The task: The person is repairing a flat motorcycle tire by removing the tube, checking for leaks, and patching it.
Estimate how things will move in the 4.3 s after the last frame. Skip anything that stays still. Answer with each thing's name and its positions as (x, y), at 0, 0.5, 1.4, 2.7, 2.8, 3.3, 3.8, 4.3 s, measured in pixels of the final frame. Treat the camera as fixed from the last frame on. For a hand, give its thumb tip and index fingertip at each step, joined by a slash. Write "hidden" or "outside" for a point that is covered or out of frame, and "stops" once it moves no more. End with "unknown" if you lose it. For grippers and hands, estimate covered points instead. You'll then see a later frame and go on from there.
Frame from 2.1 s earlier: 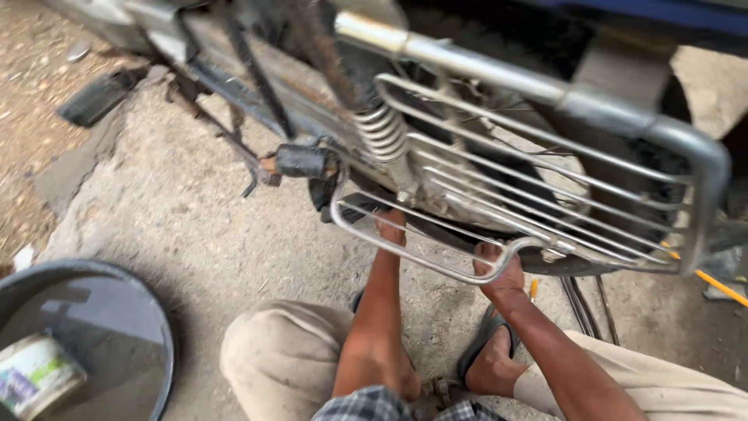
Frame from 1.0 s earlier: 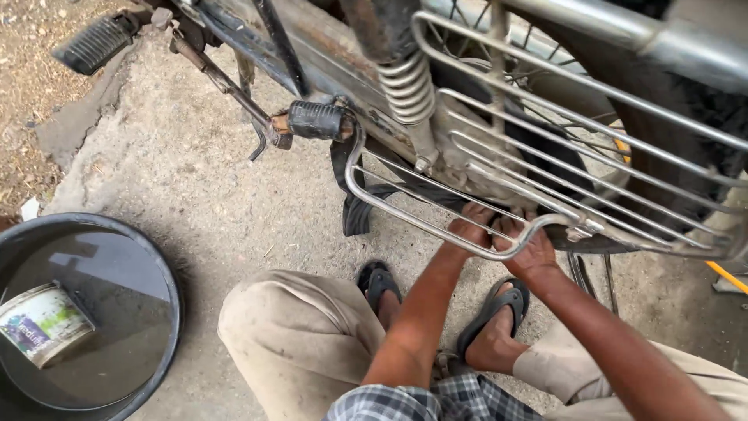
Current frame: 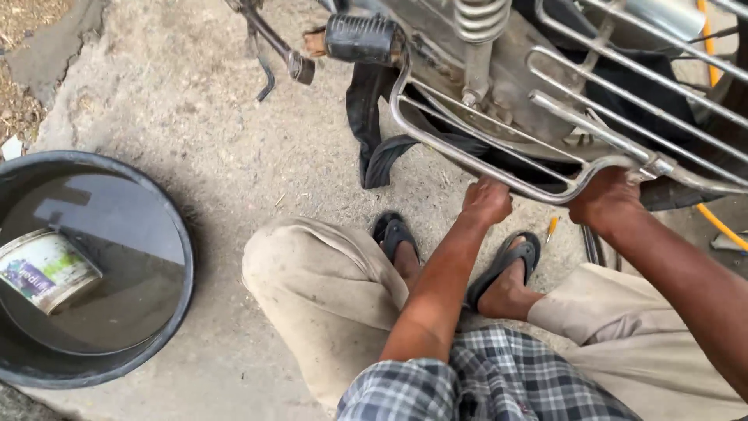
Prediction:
black rubber inner tube: (392, 150) (391, 163) (392, 168) (386, 162) (389, 162) (386, 154) (389, 157) (394, 170)
left hand: (503, 204)/(501, 195) (473, 156)/(477, 135) (437, 179)/(420, 168) (510, 208)/(512, 191) (508, 213)/(509, 199) (501, 206)/(510, 194) (501, 202)/(509, 192) (521, 186)/(523, 169)
right hand: (576, 202)/(583, 195) (557, 198)/(562, 192) (550, 194)/(557, 188) (550, 195)/(558, 197) (548, 195)/(559, 198) (546, 212)/(561, 202) (564, 190)/(572, 180) (534, 210)/(538, 199)

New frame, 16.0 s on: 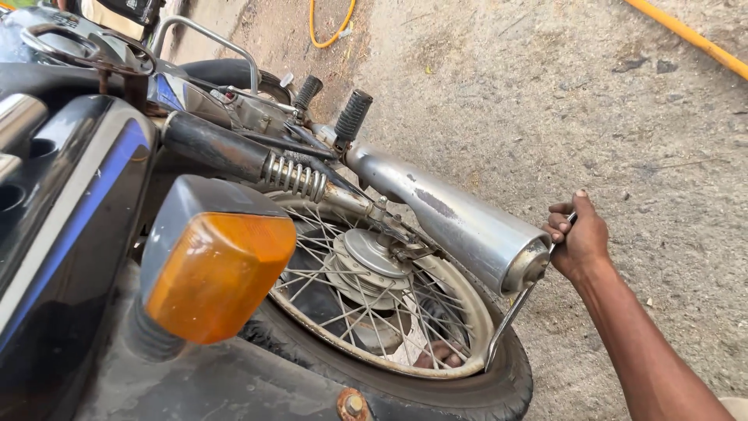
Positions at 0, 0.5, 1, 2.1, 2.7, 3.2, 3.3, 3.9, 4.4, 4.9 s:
steel tire lever: (526, 292) (539, 301) (534, 299) (539, 293) outside outside outside outside outside outside
right hand: (584, 195)/(558, 206) (593, 199)/(567, 212) (591, 199)/(564, 213) (601, 245)/(582, 249) outside outside outside (523, 380)/(561, 392) outside outside

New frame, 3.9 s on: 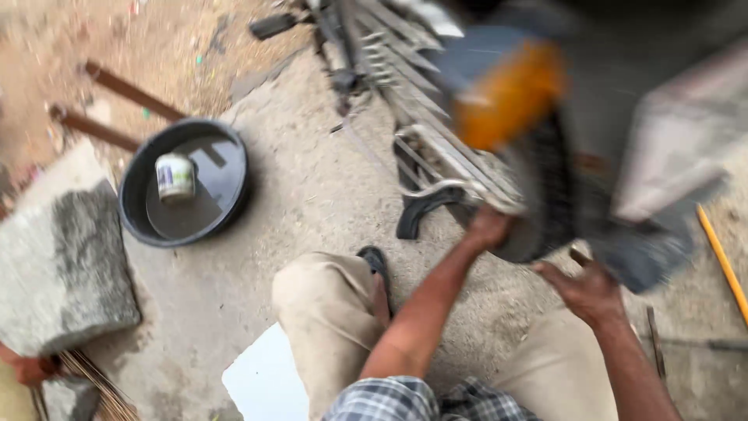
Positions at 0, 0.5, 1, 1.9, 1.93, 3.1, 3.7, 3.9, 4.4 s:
black rubber inner tube: (423, 205) (423, 205) (423, 205) (415, 173) (414, 173) (400, 194) (414, 180) (413, 179) (394, 189)
left hand: (506, 222)/(502, 218) (582, 231)/(578, 235) (618, 235)/(606, 190) (576, 219)/(583, 180) (578, 217)/(586, 180) (593, 210)/(599, 190) (626, 203)/(625, 182) (620, 197)/(623, 177) (579, 221)/(583, 207)
right hand: (544, 268)/(568, 272) (578, 298)/(620, 266) (648, 242)/(684, 191) (607, 232)/(623, 210) (609, 231)/(624, 206) (578, 232)/(599, 203) (576, 238)/(595, 202) (575, 239)/(593, 197) (594, 223)/(612, 184)

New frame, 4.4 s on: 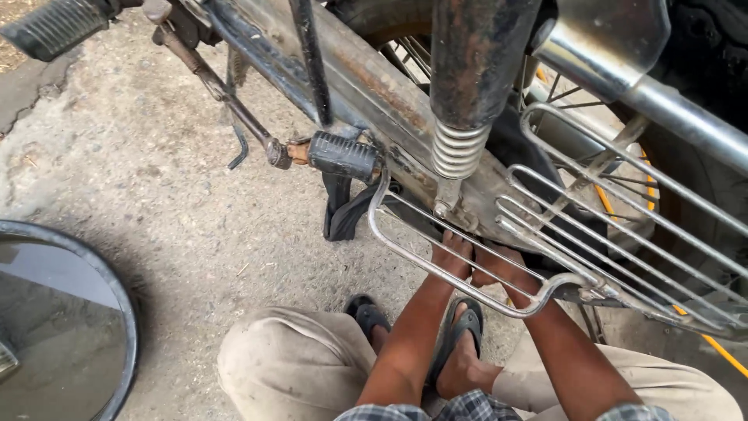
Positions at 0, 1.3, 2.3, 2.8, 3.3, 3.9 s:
black rubber inner tube: (353, 210) (489, 354) (629, 405) outside outside outside
left hand: (468, 257)/(470, 246) (416, 258)/(396, 242) (412, 331)/(422, 310) outside outside/(520, 409) outside
right hand: (498, 259)/(508, 230) (610, 393)/(612, 382) outside (729, 375)/(730, 370) outside (620, 369)/(600, 343)

